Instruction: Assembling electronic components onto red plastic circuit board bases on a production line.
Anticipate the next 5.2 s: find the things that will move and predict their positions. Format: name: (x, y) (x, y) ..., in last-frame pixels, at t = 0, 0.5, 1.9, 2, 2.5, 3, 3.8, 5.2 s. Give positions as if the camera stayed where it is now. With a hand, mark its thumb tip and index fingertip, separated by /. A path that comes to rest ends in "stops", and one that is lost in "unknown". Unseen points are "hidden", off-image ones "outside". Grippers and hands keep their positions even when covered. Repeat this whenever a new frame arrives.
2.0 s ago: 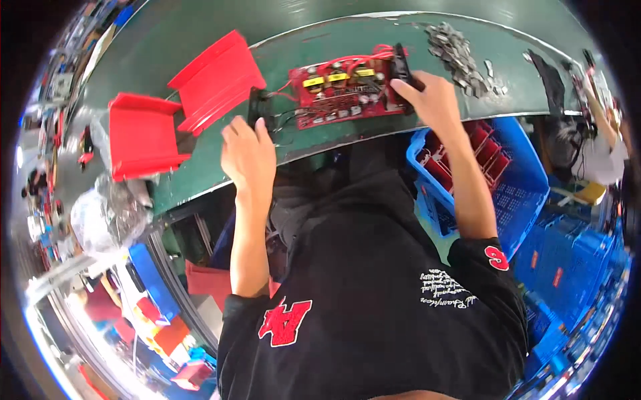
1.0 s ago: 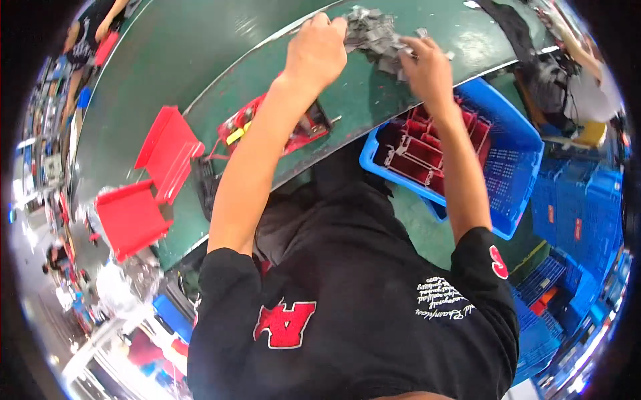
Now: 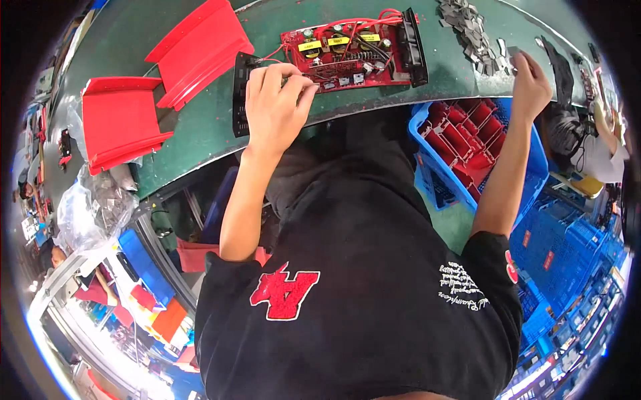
left hand: (313, 88)/(308, 82) (313, 88)/(304, 63) (315, 83)/(310, 63) (313, 82)/(307, 60) (442, 25)/(432, 17) (440, 24)/(441, 18) (344, 97)/(347, 86) (358, 78)/(348, 54)
right hand: (517, 54)/(519, 51) (343, 84)/(343, 75) (334, 79)/(339, 59) (333, 80)/(338, 57) (461, 102)/(463, 98) (497, 48)/(502, 57) (507, 74)/(505, 62) (419, 51)/(439, 48)

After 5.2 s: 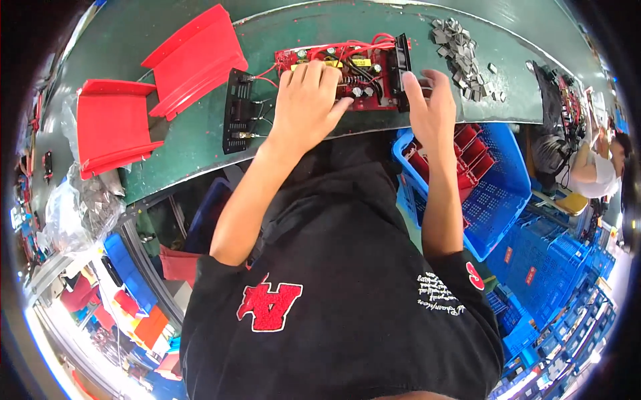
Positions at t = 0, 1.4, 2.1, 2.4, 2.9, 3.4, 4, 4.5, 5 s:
red circuit board with black end panels: (339, 76) (388, 79) (358, 82) (357, 86) (352, 86) (352, 85) (352, 88) (348, 84) (339, 81)
red ribbed housing shell: (195, 62) (219, 92) (258, 83) (258, 83) (258, 83) (258, 83) (258, 83) (242, 95) (250, 92)
left hand: (346, 101)/(339, 77) (205, 97)/(258, 80) (252, 96)/(250, 84) (249, 96)/(246, 86) (252, 98)/(245, 88) (252, 101)/(246, 90) (251, 100)/(248, 89) (205, 96)/(195, 95) (205, 95)/(202, 95)
right hand: (409, 77)/(428, 73) (472, 116)/(456, 102) (422, 88)/(422, 92) (426, 90)/(427, 93) (422, 87)/(419, 91) (418, 86)/(417, 92) (413, 81)/(410, 87) (411, 70)/(413, 85) (399, 64)/(401, 76)

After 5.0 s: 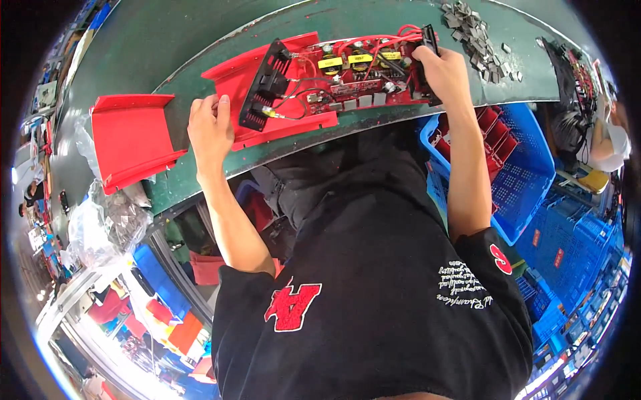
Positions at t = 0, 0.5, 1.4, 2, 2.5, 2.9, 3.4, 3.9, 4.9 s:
red circuit board with black end panels: (361, 73) (322, 78) (320, 76) (323, 73) (316, 75) (312, 77) (261, 94) (258, 86) hidden
red ribbed housing shell: (270, 92) (277, 101) (280, 93) (283, 90) (281, 93) (286, 94) (266, 100) (265, 96) outside
left hand: (227, 98)/(222, 99) (210, 96)/(221, 106) (325, 108)/(285, 28) (323, 112)/(286, 34) (308, 107)/(286, 25) (313, 107)/(291, 28) (254, 153)/(242, 151) (255, 145)/(254, 150) (273, 149)/(265, 143)
right hand: (418, 51)/(421, 63) (384, 47)/(396, 59) (356, 97)/(324, 19) (358, 94)/(331, 27) (362, 64)/(379, 22) (336, 74)/(353, 28) (330, 129)/(315, 147) (302, 93)/(295, 99) outside

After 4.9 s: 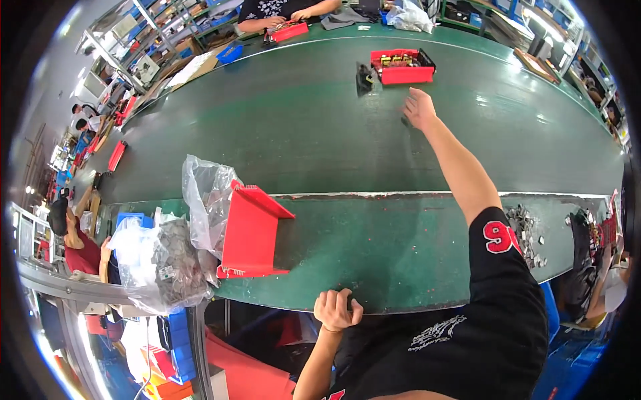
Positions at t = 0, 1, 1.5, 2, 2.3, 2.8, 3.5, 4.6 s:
red ribbed housing shell: hidden hidden (515, 326) (515, 315) (539, 338) (533, 284) (469, 279) (468, 301)
left hand: (354, 298)/(350, 292) (330, 280)/(331, 278) (322, 276)/(315, 272) (323, 277)/(317, 274) (330, 281)/(326, 279) (449, 290)/(457, 284) (448, 291)/(452, 282) (439, 296)/(445, 293)
right hand: (413, 89)/(410, 91) (539, 298)/(538, 299) (506, 331)/(504, 339) (508, 319)/(506, 322) (541, 344)/(536, 347) (538, 318)/(534, 310) (492, 312)/(488, 304) (477, 345)/(475, 340)

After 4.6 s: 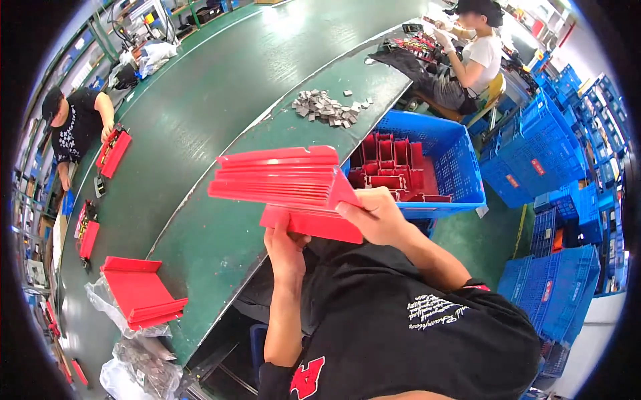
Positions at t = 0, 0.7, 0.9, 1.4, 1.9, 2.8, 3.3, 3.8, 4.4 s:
red ribbed housing shell: (290, 190) (261, 209) (244, 206) (248, 211) (245, 209) (240, 210) (246, 213) (257, 217) (249, 221)
left hand: (285, 212)/(291, 205) (291, 244)/(280, 240) (270, 254)/(232, 248) (271, 247)/(264, 240) (267, 244)/(257, 240) (264, 239)/(252, 236) (314, 251)/(303, 258) (332, 277)/(325, 279) (299, 232)/(293, 234)
right hand: (340, 208)/(335, 206) (304, 211)/(296, 215) (284, 195)/(274, 204) (288, 196)/(286, 187) (282, 224)/(279, 219) (278, 219)/(271, 213) (270, 234)/(270, 216) (294, 240)/(287, 223) (270, 220)/(279, 202)

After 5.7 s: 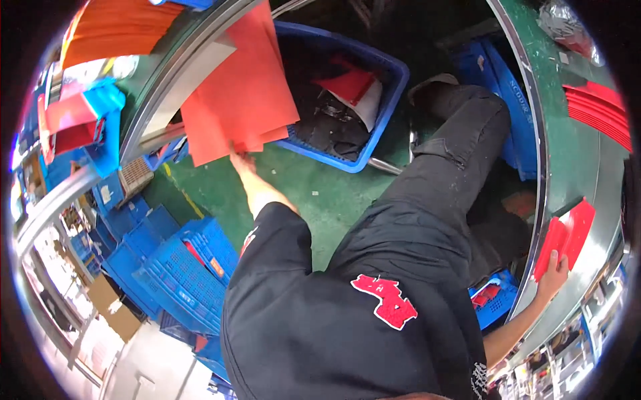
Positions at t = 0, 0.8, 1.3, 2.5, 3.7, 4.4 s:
red ribbed housing shell: (565, 240) (567, 245) (564, 240) (557, 235) (565, 234) (559, 222)
stack of thin red sheets: (240, 95) (264, 84) (231, 71) hidden hidden hidden
left hand: (227, 140)/(232, 135) (253, 112)/(263, 104) (260, 100)/(268, 97) (421, 107)/(402, 102) (555, 226)/(556, 222) (559, 228)/(549, 215)
right hand: (556, 251)/(553, 258) (559, 253)/(557, 262) (556, 258)/(558, 260) (545, 217)/(546, 220) (547, 221)/(558, 226) (484, 356)/(477, 355)

